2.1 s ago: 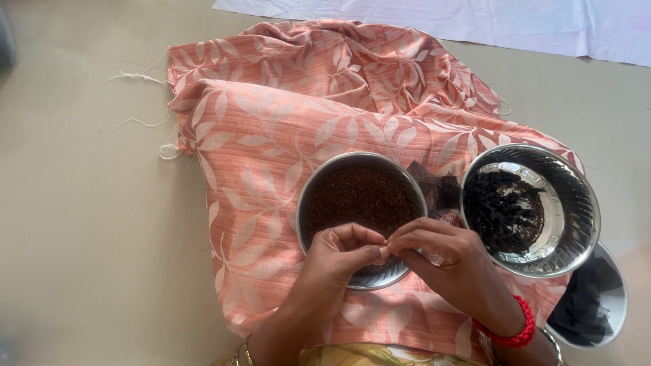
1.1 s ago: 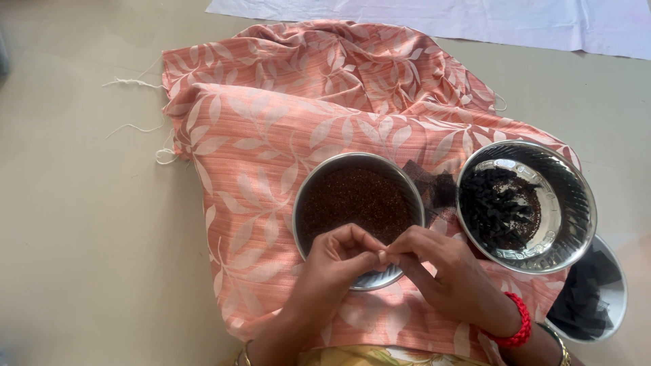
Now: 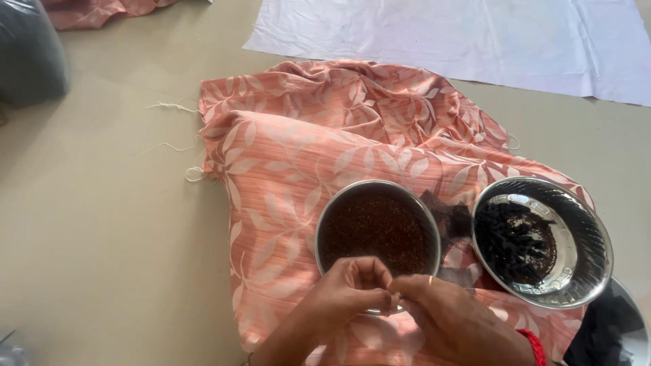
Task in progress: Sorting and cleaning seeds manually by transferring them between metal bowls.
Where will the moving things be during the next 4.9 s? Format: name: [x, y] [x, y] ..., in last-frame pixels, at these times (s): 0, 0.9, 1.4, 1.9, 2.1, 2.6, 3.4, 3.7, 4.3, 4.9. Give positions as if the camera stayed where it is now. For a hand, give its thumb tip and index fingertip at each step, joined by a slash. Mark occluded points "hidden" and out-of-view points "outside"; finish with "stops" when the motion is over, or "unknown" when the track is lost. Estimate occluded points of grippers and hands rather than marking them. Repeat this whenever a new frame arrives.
small black mesh seed packet: [395, 299] [383, 273] [411, 271] [391, 267] [405, 276] [406, 271] [497, 228] hidden hidden hidden
black mesh square: [458, 277] [458, 277] [458, 277] [458, 277] [458, 277] [458, 277] [458, 277] [453, 266] [412, 257] [380, 256]
left hand: [393, 297]/[390, 286] [393, 277]/[385, 267] [410, 284]/[405, 280] [397, 269]/[386, 255] [402, 279]/[394, 267] [396, 282]/[387, 262] [408, 272]/[402, 242] [395, 265]/[398, 249] [399, 255]/[408, 250] [366, 244]/[377, 236]
right hand: [403, 308]/[394, 288] [421, 297]/[387, 259] [414, 268]/[409, 245] [412, 286]/[399, 251] [413, 277]/[410, 251] [415, 269]/[412, 238] [496, 240]/[499, 219] [478, 269]/[476, 255] [426, 277]/[419, 256] [411, 266]/[400, 252]

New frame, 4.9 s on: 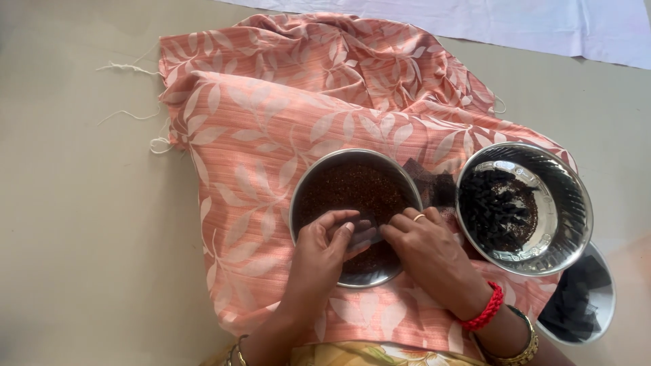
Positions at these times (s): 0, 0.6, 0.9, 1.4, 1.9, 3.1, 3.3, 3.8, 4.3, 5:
black mesh square: [365, 236] [361, 242] [361, 244] [362, 246] [363, 248] [378, 237] [383, 238] [393, 238] [388, 238] [400, 243]
left hand: [350, 224]/[361, 216] [364, 230]/[375, 223] [363, 228]/[375, 223] [363, 228]/[376, 223] [363, 232]/[378, 231] [373, 234]/[381, 233] [374, 243]/[380, 233] [374, 245]/[377, 237] [382, 245]/[376, 232] [387, 249]/[386, 242]
right hand: [396, 245]/[385, 232] [388, 241]/[374, 230] [390, 242]/[378, 229] [394, 239]/[384, 225] [395, 259]/[383, 241] [388, 239]/[387, 232] [390, 242]/[389, 233] [396, 247]/[390, 238] [391, 249]/[384, 238] [398, 250]/[393, 241]

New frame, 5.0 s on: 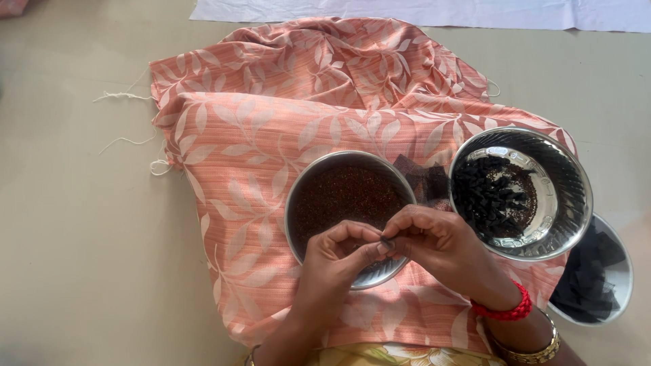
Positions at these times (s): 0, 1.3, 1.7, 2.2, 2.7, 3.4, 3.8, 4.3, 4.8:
black mesh square: [386, 242] [380, 242] [382, 252] [390, 248] [380, 255] [356, 256] [381, 255] [358, 260] [381, 263]
left hand: [382, 247]/[381, 240] [375, 246]/[380, 241] [377, 252]/[381, 253] [387, 259]/[383, 251] [376, 257]/[376, 254] [366, 259]/[358, 252] [380, 267]/[378, 263] [368, 265]/[358, 251] [378, 270]/[371, 269]
right hand: [394, 246]/[389, 238] [389, 247]/[381, 234] [392, 262]/[386, 253] [395, 244]/[392, 239] [395, 265]/[378, 240] [380, 276]/[360, 244] [386, 254]/[379, 242] [382, 285]/[362, 253] [385, 263]/[378, 236]

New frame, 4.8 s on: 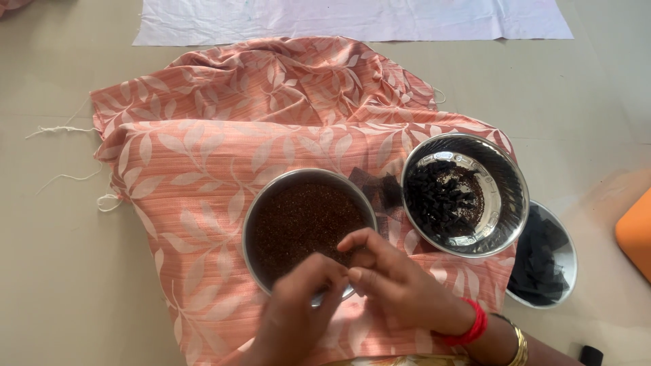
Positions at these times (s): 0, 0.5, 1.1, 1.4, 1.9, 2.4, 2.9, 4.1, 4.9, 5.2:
black mesh square: [348, 274] [392, 222] hidden hidden hidden hidden hidden hidden hidden hidden
black mesh square: hidden hidden hidden hidden [385, 223] [349, 240] [313, 235] [330, 251] stops
left hand: [346, 282]/[339, 282] [358, 281]/[354, 265] [337, 272]/[335, 260] [335, 266]/[334, 250] [341, 263]/[341, 245] [338, 249]/[344, 242] [304, 245]/[301, 223] [321, 251]/[330, 231] stops
right hand: [351, 274]/[343, 248] [397, 248]/[391, 219] [385, 245]/[386, 229] [401, 237]/[401, 234] [383, 227]/[384, 225] [363, 249]/[349, 252] [343, 242]/[334, 229] [347, 241]/[339, 230] [340, 256]/[330, 242] [342, 270]/[335, 257]

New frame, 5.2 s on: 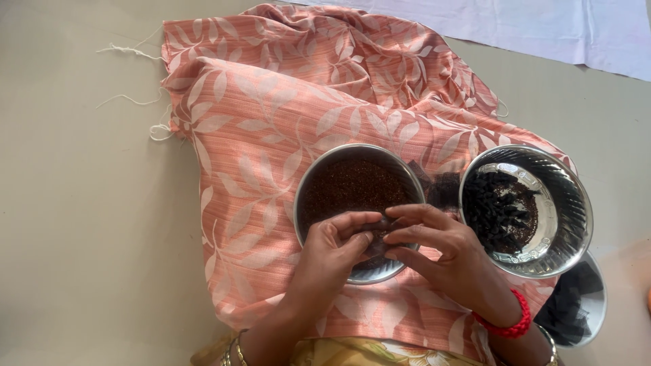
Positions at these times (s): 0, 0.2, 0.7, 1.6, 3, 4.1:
black mesh square: [378, 237] [379, 234] [377, 225] [381, 230] [387, 226] [398, 237]
left hand: [371, 233]/[383, 218] [372, 233]/[385, 219] [370, 231]/[368, 198] [374, 232]/[386, 228] [378, 235]/[381, 223] [388, 244]/[389, 236]
right hand: [392, 256]/[388, 241] [392, 245]/[391, 234] [391, 241]/[388, 231] [395, 235]/[392, 229] [398, 238]/[392, 225] [405, 239]/[401, 230]

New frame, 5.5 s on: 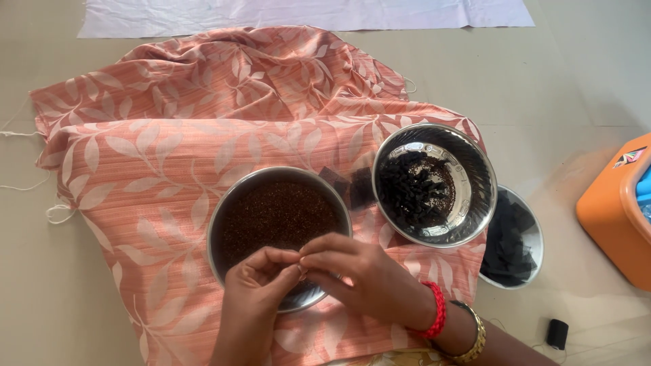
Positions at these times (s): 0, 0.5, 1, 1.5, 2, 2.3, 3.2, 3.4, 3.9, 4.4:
black mesh square: [303, 266] [315, 270] [297, 270] [325, 268] [294, 285] [327, 278] [348, 282] [391, 214] hidden hidden
black mesh square: hidden hidden hidden hidden hidden hidden [371, 173] [371, 173] [347, 172] [345, 167]
left hand: [299, 265]/[300, 260] [309, 280]/[307, 275] [303, 274]/[302, 269] [327, 287]/[324, 279] [306, 283]/[299, 279] [329, 295]/[325, 293] [339, 303]/[345, 282] [337, 280]/[331, 245] [319, 267]/[321, 252] [305, 256]/[305, 235]
right hand: [309, 280]/[303, 265] [323, 275]/[324, 270] [321, 289]/[297, 254] [329, 261]/[325, 248] [321, 301]/[296, 279] [333, 274]/[320, 244] [354, 275]/[337, 246] [395, 236]/[389, 205] [349, 177]/[351, 168] [359, 170]/[357, 161]

